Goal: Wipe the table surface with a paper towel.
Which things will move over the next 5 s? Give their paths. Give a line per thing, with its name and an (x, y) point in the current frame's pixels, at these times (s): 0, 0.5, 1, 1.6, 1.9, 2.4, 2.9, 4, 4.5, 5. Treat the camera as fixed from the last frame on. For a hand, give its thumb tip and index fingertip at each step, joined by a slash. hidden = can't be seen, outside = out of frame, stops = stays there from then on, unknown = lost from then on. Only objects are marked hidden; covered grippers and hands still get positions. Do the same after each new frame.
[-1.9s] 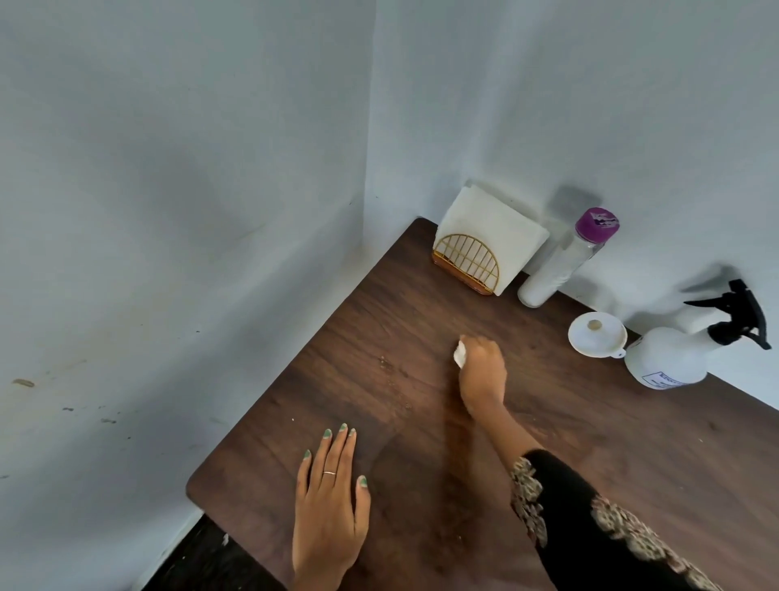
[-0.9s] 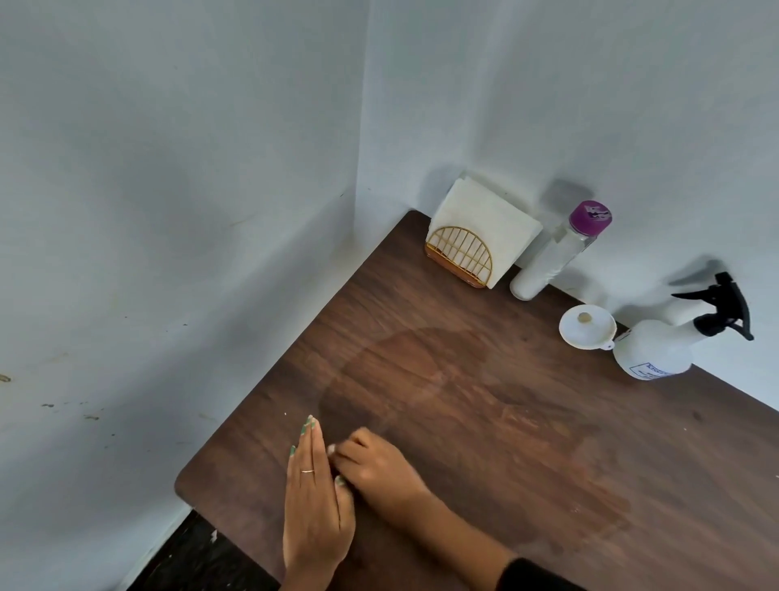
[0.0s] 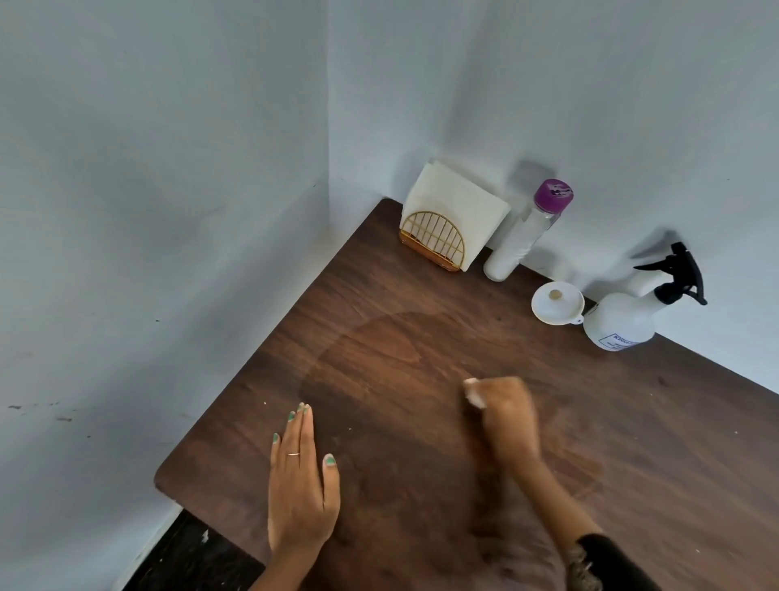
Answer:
crumpled white paper towel: (473, 392) (330, 477) (536, 439) (441, 511) (471, 492) (458, 467) (613, 457) (424, 434) (370, 323) (508, 334)
left hand: (328, 450)/(311, 411) (315, 454)/(309, 410) (319, 449)/(314, 415) (321, 450)/(315, 418) (323, 450)/(317, 421) (325, 451)/(317, 422) (325, 451)/(317, 421) (297, 453)/(292, 417) (313, 446)/(298, 409) (309, 442)/(288, 417)
right hand: (481, 394)/(481, 411) (327, 501)/(330, 505) (548, 453)/(530, 445) (440, 506)/(436, 498) (488, 475)/(473, 469) (465, 504)/(462, 468) (623, 461)/(618, 455) (422, 432)/(415, 435) (382, 328)/(379, 326) (524, 344)/(514, 334)

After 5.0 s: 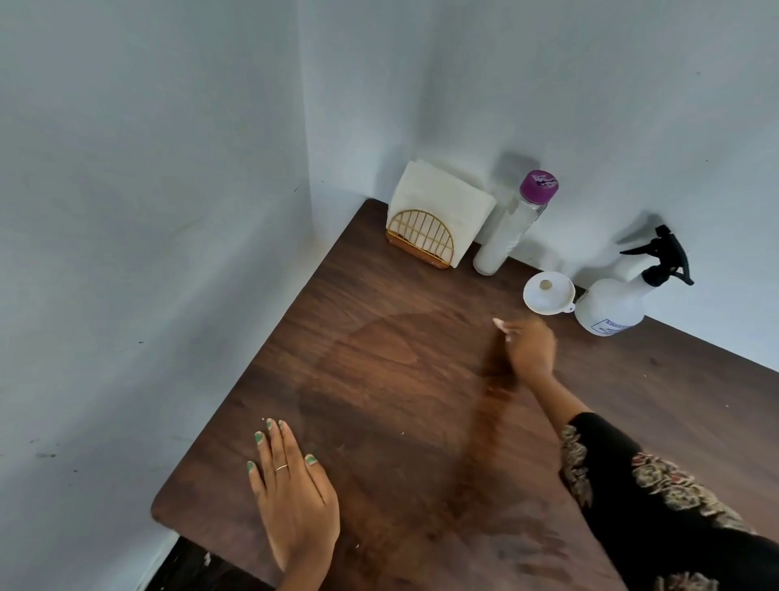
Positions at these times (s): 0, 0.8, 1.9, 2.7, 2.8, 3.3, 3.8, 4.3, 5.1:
crumpled white paper towel: (500, 325) (520, 358) (524, 440) (560, 485) (458, 520) (663, 549) (378, 568) (625, 473) outside
left hand: (311, 453)/(286, 428) (298, 460)/(278, 427) (311, 458)/(295, 427) (314, 457)/(296, 429) (315, 457)/(297, 430) (313, 458)/(296, 431) (314, 459)/(293, 431) (318, 457)/(297, 430) (331, 462)/(313, 433)
right hand: (516, 334)/(506, 325) (535, 370)/(527, 362) (537, 463)/(521, 443) (572, 517)/(556, 489) (466, 550)/(456, 525) (677, 583)/(663, 551) (393, 587)/(405, 583) (633, 503)/(623, 475) outside/(389, 586)

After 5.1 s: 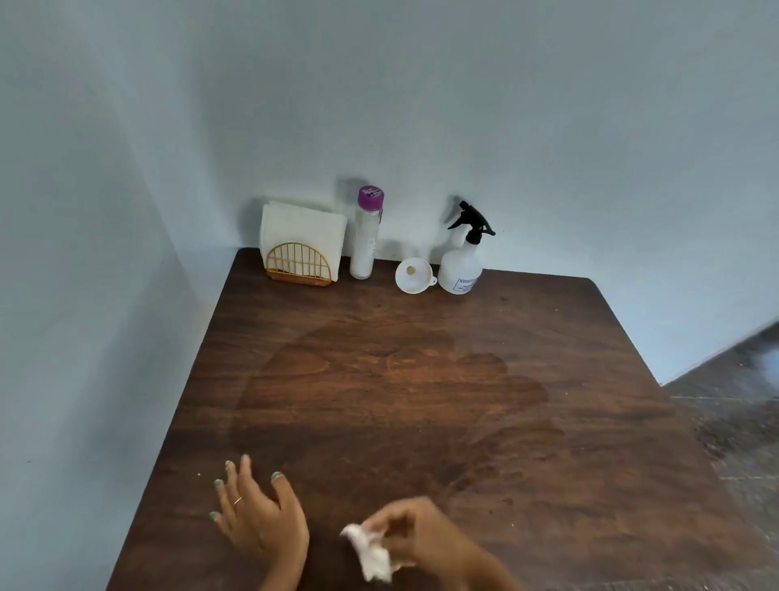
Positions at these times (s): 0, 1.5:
crumpled white paper towel: (370, 553) (686, 435)
left hand: (277, 470)/(254, 459) (681, 432)/(681, 433)
right hand: (363, 543)/(357, 535) (682, 438)/(684, 424)

